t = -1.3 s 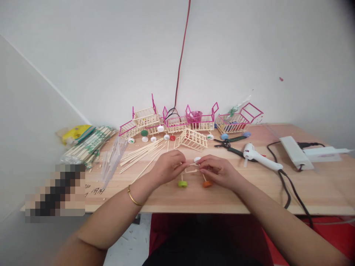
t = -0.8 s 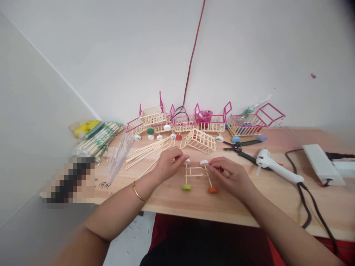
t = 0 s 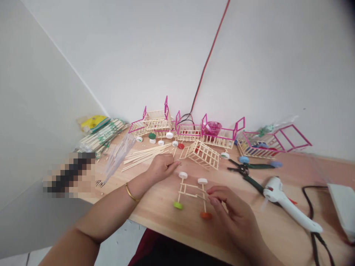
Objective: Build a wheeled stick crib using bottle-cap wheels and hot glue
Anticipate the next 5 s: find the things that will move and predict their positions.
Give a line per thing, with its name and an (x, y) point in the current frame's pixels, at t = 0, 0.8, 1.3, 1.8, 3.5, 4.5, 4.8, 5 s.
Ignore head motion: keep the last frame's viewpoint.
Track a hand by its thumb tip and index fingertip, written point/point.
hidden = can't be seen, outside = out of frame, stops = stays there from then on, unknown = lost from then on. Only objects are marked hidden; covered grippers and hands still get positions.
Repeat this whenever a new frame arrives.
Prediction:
white hot glue gun: (286, 203) (286, 203) (286, 203) (286, 203) (285, 200) (236, 216) stops
left hand: (180, 163)/(170, 170) (170, 154)/(166, 166) (170, 151)/(170, 155) (172, 149)/(173, 151) (147, 208)/(152, 202) (198, 205)/(199, 182) stops
right hand: (215, 201)/(211, 203) (223, 188)/(221, 186) (221, 191)/(219, 193) (225, 190)/(222, 193) (265, 210)/(264, 202) (224, 220)/(231, 225) (224, 217)/(232, 225) (223, 217)/(231, 225)

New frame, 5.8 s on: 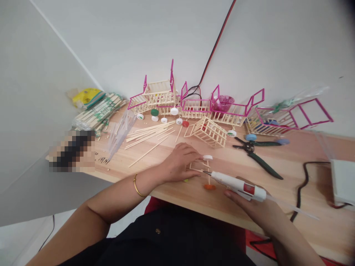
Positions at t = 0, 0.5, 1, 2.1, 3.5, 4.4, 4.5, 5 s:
white hot glue gun: (240, 187) (241, 180) (238, 179) (241, 178) hidden (223, 175) stops
left hand: (204, 176)/(206, 160) (203, 176)/(205, 159) (203, 176)/(204, 160) (192, 149)/(190, 146) (200, 167)/(200, 163) (200, 172)/(200, 170) (200, 172)/(199, 170) (203, 176)/(200, 168)
right hand: (226, 188)/(234, 194) (226, 181)/(234, 188) (224, 180)/(230, 185) (227, 182)/(229, 183) unknown

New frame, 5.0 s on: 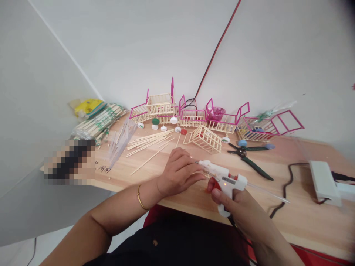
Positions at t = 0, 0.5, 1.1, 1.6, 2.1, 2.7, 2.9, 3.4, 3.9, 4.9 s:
white hot glue gun: (225, 178) (224, 178) (219, 181) (219, 181) (220, 182) (223, 183) (221, 184) (222, 185) (223, 185) (225, 183)
left hand: (206, 178)/(202, 171) (204, 176)/(202, 174) (206, 180)/(208, 179) (205, 183)/(205, 184) (207, 182)/(208, 182) (207, 184)/(206, 183) (207, 181)/(207, 180) (201, 174)/(201, 172) (202, 179)/(202, 177) (204, 185)/(201, 182)
right hand: (211, 188)/(208, 187) (210, 189)/(207, 187) (207, 190)/(205, 183) (207, 189)/(204, 182) (208, 190)/(205, 182) (211, 188)/(207, 178) (209, 190)/(206, 180) (209, 190)/(209, 187) stops

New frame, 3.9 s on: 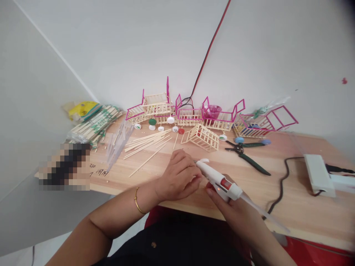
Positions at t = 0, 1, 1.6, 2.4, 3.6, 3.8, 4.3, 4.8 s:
white hot glue gun: (221, 183) (223, 180) (218, 181) (270, 174) stops
left hand: (200, 178)/(200, 176) (203, 184)/(200, 181) (200, 180)/(199, 181) (199, 165)/(192, 162) (197, 222)/(199, 238) (182, 206)/(178, 226) (167, 168)/(161, 173) (194, 164)/(193, 148)
right hand: (209, 188)/(208, 184) (210, 187)/(207, 185) (207, 186)/(205, 176) (263, 177)/(274, 167) (200, 224)/(195, 229) (199, 229)/(199, 241) (160, 235)/(162, 234) (214, 165)/(216, 162)

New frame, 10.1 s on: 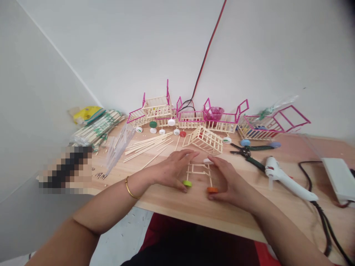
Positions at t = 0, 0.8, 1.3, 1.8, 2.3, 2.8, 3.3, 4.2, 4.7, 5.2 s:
left hand: (188, 194)/(199, 153) (174, 145)/(175, 149) (175, 152)/(175, 149) (181, 149)/(172, 156) (176, 145)/(182, 145) (175, 139)/(172, 153) (196, 147)/(196, 123) (190, 169)/(192, 145) (180, 196)/(199, 150) (187, 193)/(201, 153)
right hand: (209, 194)/(208, 157) (213, 181)/(218, 152) (216, 174)/(221, 151) (227, 163)/(231, 149) (235, 158)/(236, 152) (237, 154)/(236, 152) (231, 155)/(231, 153) (219, 175)/(220, 155) (212, 198)/(211, 155) (209, 193)/(210, 155)

